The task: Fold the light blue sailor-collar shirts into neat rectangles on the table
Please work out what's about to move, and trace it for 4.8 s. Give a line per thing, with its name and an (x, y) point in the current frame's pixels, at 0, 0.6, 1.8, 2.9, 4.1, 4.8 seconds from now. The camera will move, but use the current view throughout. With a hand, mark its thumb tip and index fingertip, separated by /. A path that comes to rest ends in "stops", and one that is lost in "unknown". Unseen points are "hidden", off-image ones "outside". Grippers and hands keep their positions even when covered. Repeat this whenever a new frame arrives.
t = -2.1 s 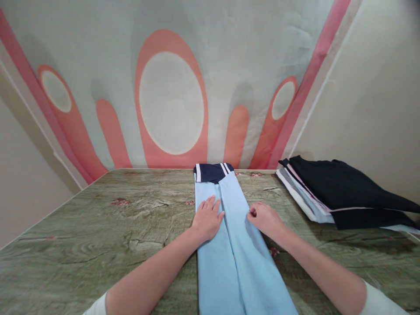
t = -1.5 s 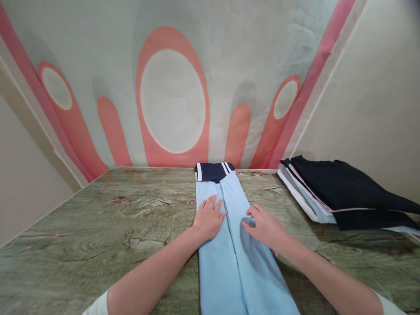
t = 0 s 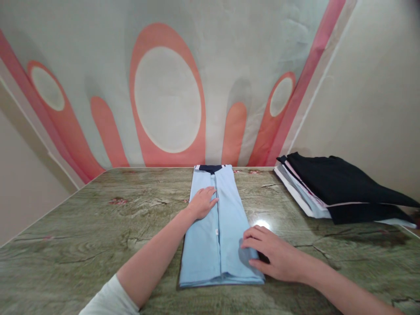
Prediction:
light blue sailor-collar shirt: (218, 224) (219, 207) (221, 210) (220, 206) stops
left hand: (217, 199)/(217, 191) (217, 195)/(216, 188) (225, 197)/(224, 189) (237, 218)/(238, 215) (228, 234)/(231, 228) (231, 237)/(231, 232)
right hand: (255, 262)/(243, 250) (250, 226)/(238, 218) (236, 186)/(231, 183) (232, 182)/(228, 176) (245, 226)/(240, 223) (263, 249)/(255, 242)

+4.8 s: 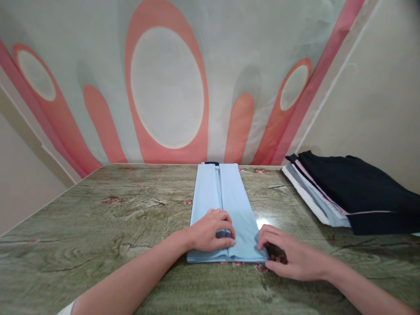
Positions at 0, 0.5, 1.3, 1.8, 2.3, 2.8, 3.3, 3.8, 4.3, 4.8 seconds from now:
light blue sailor-collar shirt: (223, 210) (224, 209) (223, 211) (229, 220) stops
left hand: (237, 248)/(237, 241) (240, 266)/(239, 244) (240, 283)/(239, 247) (253, 282)/(246, 279) (240, 255)/(246, 241) (230, 241)/(228, 213) (228, 233)/(227, 208) (227, 187)/(223, 179) (226, 179)/(222, 170) (226, 179)/(219, 169)

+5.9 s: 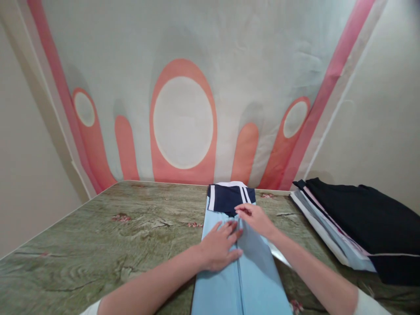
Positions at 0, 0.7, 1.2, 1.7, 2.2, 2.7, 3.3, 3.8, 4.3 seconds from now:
left hand: (241, 252)/(242, 230) (253, 314)/(255, 270) (254, 314)/(255, 270) (249, 306)/(254, 271) outside/(262, 289) outside (196, 270)/(214, 260) outside/(233, 309) outside
right hand: (237, 213)/(233, 212) (249, 189)/(249, 194) (228, 212)/(228, 214) (270, 181)/(276, 174) (228, 228)/(216, 222) (232, 221)/(218, 223) (228, 210)/(213, 217) (232, 207)/(213, 219) (233, 205)/(213, 219)

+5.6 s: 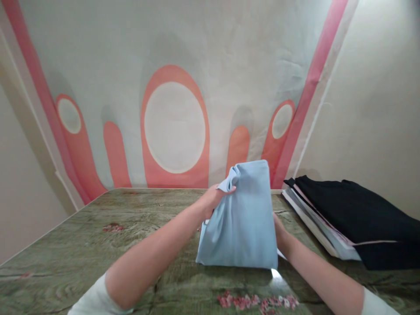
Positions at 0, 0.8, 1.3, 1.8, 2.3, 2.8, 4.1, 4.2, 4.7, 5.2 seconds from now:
light blue sailor-collar shirt: (241, 222) (231, 229) (231, 230) (231, 232) (231, 229) (227, 225) (230, 219) (229, 218) (227, 216) (226, 216)
left hand: (239, 192)/(239, 194) (214, 202)/(213, 190) (207, 202)/(212, 192) (210, 194)/(210, 187) (223, 202)/(225, 194) (235, 217)/(235, 206) (229, 253)/(237, 235) (229, 252)/(237, 234) (210, 217)/(211, 211) (207, 223)/(211, 214)

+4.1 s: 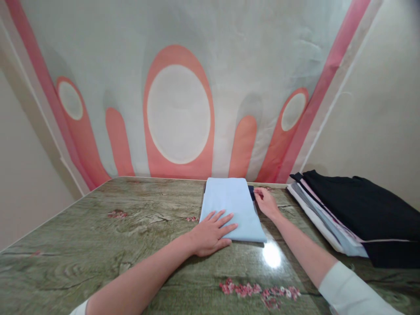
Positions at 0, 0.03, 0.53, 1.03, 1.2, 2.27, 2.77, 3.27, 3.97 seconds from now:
light blue sailor-collar shirt: (231, 210) (230, 209) (229, 207) (227, 207) (227, 208) (221, 208) (224, 233) (225, 249) (227, 237)
left hand: (230, 243)/(239, 226) (230, 242)/(238, 225) (211, 208)/(213, 201) (209, 213)/(212, 205) (209, 213)/(212, 205) (199, 198)/(196, 192) (201, 198)/(207, 197) (215, 220)/(220, 207) (213, 204)/(214, 194)
right hand: (256, 194)/(253, 190) (256, 194)/(253, 190) (238, 179)/(244, 177) (224, 179)/(232, 170) (221, 182)/(226, 173) (221, 178)/(220, 174) (235, 275)/(221, 268) (226, 274)/(216, 265) (259, 188)/(259, 184)

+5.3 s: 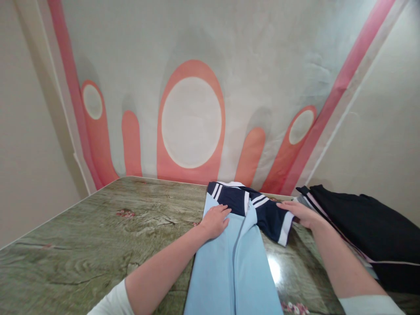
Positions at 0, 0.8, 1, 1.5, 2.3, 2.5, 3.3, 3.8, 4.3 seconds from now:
light blue sailor-collar shirt: (235, 247) (233, 243) (232, 245) (233, 249) (233, 258) (233, 258) (238, 254) (239, 254) (232, 248)
left hand: (229, 220)/(233, 210) (229, 217)/(230, 211) (224, 205)/(222, 196) (228, 208)/(227, 205) (217, 209)/(220, 196) (213, 207)/(212, 193) (231, 218)/(233, 218) (235, 228)/(235, 217) (227, 214)/(225, 217)
right hand: (278, 204)/(280, 206) (253, 191)/(254, 188) (259, 197)/(258, 195) (248, 199)/(248, 194) (237, 296)/(228, 261) (251, 285)/(241, 253) (232, 298)/(237, 290) (242, 298)/(259, 294) (238, 241)/(236, 235)

